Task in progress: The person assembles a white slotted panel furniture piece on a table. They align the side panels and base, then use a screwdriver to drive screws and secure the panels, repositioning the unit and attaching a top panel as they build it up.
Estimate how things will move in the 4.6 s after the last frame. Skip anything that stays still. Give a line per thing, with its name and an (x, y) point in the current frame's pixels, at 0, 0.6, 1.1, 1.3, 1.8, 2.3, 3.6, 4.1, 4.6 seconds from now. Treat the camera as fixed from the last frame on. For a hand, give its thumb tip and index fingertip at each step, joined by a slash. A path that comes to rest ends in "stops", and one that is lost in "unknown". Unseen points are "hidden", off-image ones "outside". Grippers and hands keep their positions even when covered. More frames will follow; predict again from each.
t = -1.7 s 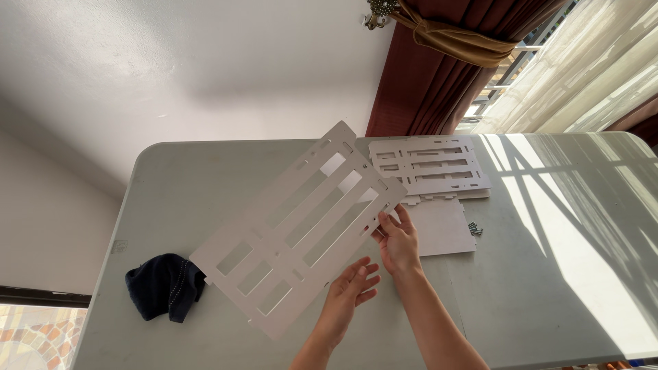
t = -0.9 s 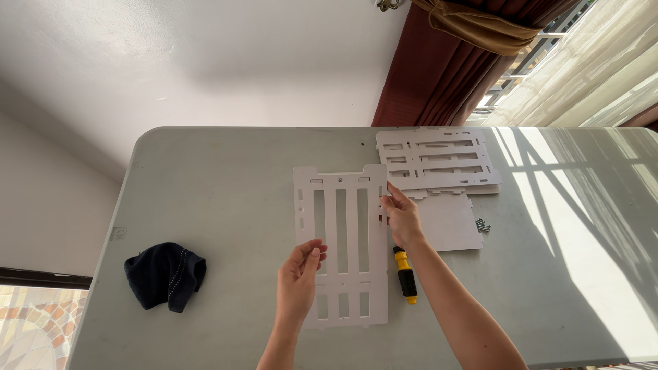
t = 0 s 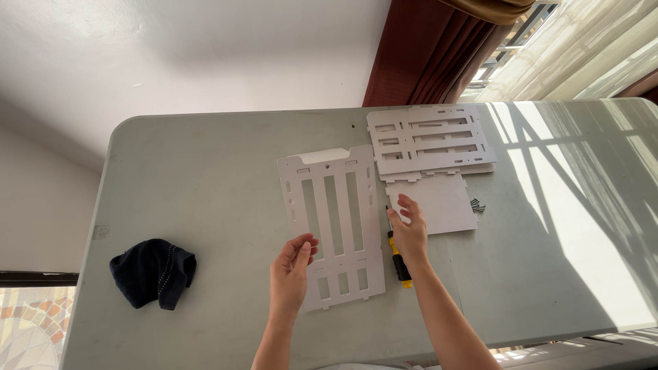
white slotted panel with attached flat panel: (332, 226) (332, 226) (332, 226) (332, 226) (332, 233) (362, 234) (382, 242) stops
yellow and black screwdriver: (397, 252) (390, 240) (401, 233) (401, 231) (408, 225) (410, 223) (408, 215) stops
left hand: (305, 245)/(313, 236) (314, 242)/(322, 233) (279, 234)/(283, 223) (276, 231)/(276, 221) (294, 230)/(284, 220) (328, 245)/(321, 236) (342, 204)/(331, 178) (341, 210)/(340, 181) (338, 211)/(342, 184)
right hand: (391, 212)/(399, 197) (381, 262)/(396, 237) (396, 243)/(408, 223) (401, 240)/(403, 218) (408, 232)/(405, 210) (412, 236)/(401, 207) (409, 220)/(390, 199) (413, 215)/(394, 198) (415, 214)/(395, 200)

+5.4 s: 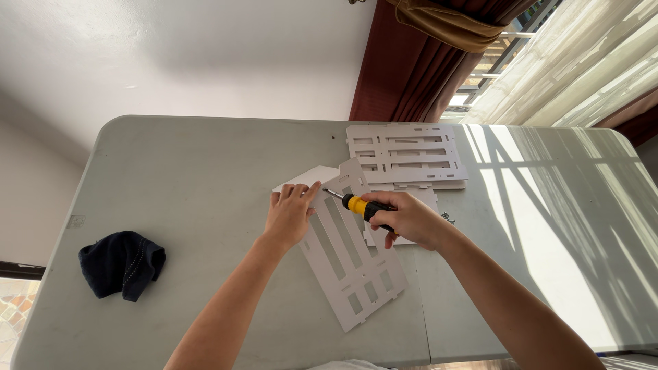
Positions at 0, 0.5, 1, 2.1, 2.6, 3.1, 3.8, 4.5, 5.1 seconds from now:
yellow and black screwdriver: (360, 207) (357, 203) (353, 198) (355, 195) (355, 195) (352, 195) (350, 193) (349, 196) (346, 199)
left hand: (311, 210)/(317, 184) (312, 210)/(318, 184) (312, 209)/(317, 184) (308, 206)/(301, 175) (295, 206)/(291, 188) (284, 210)/(289, 202) (293, 222)/(293, 213) (297, 223)/(296, 214) (298, 223)/(297, 215)
right hand: (375, 219)/(360, 199) (376, 223)/(364, 197) (363, 206)/(361, 190) (368, 199)/(365, 196) (371, 196)/(365, 195) (368, 199)/(362, 195) (350, 178)/(356, 195) (350, 198)/(352, 197) (370, 211)/(347, 181)

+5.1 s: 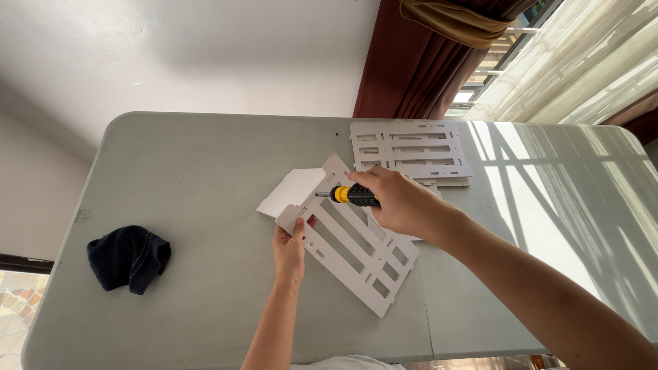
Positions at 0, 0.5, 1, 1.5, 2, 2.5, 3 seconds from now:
white slotted panel with attached flat panel: (350, 234) (342, 230) (314, 199) (306, 183) (311, 185) stops
yellow and black screwdriver: (347, 194) (350, 188) (360, 182) (364, 191) (368, 186) (371, 192) (371, 191)
left hand: (300, 218)/(299, 210) (294, 210)/(295, 205) (275, 185)/(277, 185) (285, 176)/(282, 183) (293, 179)/(292, 169) (295, 180)/(294, 169) (299, 180)/(297, 169)
right hand: (372, 206)/(349, 176) (357, 183)/(361, 181) (374, 203)/(376, 175) (389, 181)/(369, 191) (379, 210)/(378, 182) (397, 179)/(373, 185) (386, 220)/(384, 191)

